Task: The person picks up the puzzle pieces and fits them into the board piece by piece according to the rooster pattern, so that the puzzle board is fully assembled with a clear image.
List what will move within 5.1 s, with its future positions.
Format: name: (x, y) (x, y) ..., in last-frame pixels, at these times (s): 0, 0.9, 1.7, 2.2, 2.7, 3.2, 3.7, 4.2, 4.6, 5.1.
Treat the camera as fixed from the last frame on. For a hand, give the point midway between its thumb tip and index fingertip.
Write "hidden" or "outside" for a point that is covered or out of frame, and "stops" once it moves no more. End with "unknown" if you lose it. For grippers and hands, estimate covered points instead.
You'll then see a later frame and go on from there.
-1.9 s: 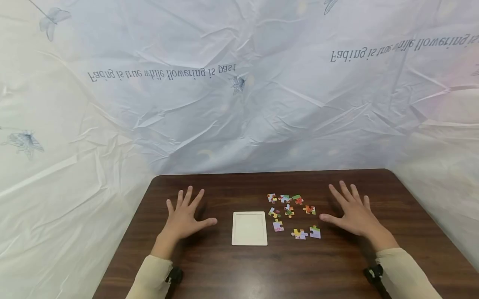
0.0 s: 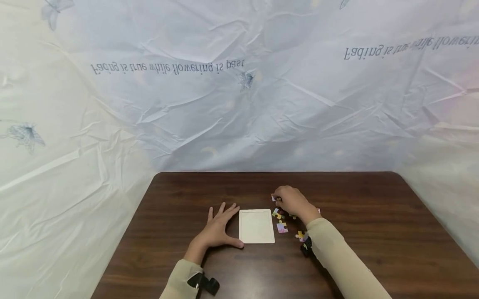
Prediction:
lilac and yellow corner puzzle piece: (275, 198) (271, 199) (259, 207) (247, 215) stops
right hand: (276, 202) (271, 204) (258, 211) (246, 220) (246, 221) (245, 222) (248, 222) stops

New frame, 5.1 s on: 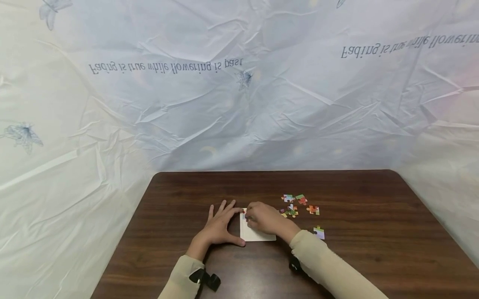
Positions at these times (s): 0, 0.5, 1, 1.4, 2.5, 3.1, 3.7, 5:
blue and green edge puzzle piece: (288, 198) (288, 198) (288, 197) (288, 196) (288, 197) (287, 197) (282, 198) (264, 206)
right hand: (247, 224) (252, 216) (275, 203) (285, 199) (291, 201) (289, 201) (284, 201) (266, 211)

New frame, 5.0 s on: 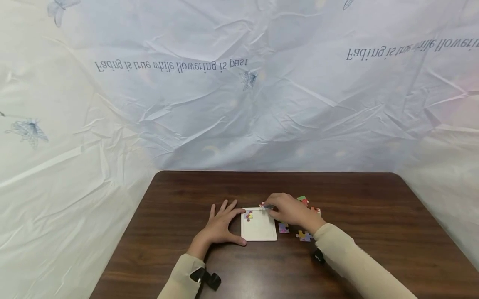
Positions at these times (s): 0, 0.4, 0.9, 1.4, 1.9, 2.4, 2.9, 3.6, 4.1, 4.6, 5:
blue and green edge puzzle piece: (266, 207) (264, 211) (257, 215) (257, 215) (255, 215) (255, 215) (257, 217) stops
right hand: (268, 212) (265, 216) (259, 219) (256, 219) (256, 220) (255, 219) (256, 220) (257, 223) stops

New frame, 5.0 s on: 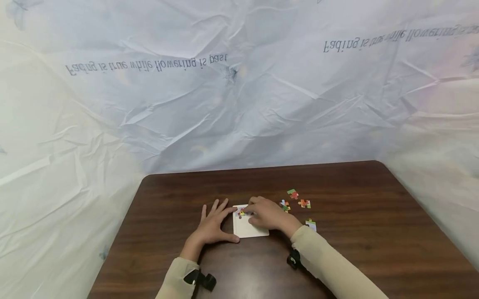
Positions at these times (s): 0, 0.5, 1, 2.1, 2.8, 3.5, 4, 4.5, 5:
red and green corner puzzle piece: (293, 194) (293, 194) (293, 194) (293, 194) (291, 192) (292, 193) (290, 192) (282, 193) (268, 199)
left hand: (240, 226) (238, 219) (237, 216) (237, 219) stops
right hand: (247, 218) (245, 212) (243, 210) (283, 182) (293, 197) (292, 196) (291, 196) (282, 197) (268, 203)

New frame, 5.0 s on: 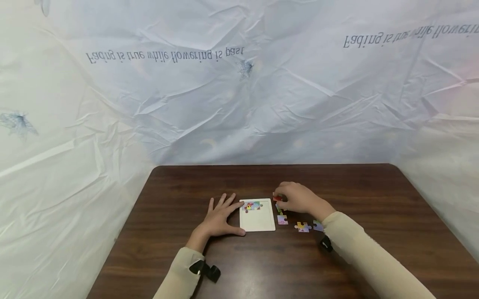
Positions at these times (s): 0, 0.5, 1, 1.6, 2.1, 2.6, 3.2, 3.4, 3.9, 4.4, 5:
red and green corner puzzle piece: (278, 198) (269, 204) (263, 203) stops
right hand: (278, 202) (268, 209) (263, 208) (262, 207) (261, 206) (261, 207) (261, 207) (262, 204) (279, 199) (285, 203) (283, 210)

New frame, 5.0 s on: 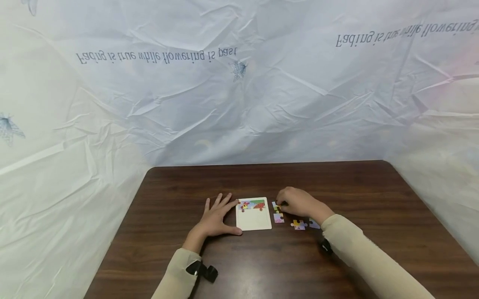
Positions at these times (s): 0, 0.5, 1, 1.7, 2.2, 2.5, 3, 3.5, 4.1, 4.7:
green, yellow and lilac edge puzzle piece: (278, 206) (277, 206) (276, 205) (274, 200) (268, 198) (262, 199) (255, 202) (249, 206) (244, 210) (243, 212)
right hand: (280, 210) (278, 210) (279, 211) (276, 205) (271, 202) (264, 203) (256, 206) (250, 209) (245, 214) (242, 214)

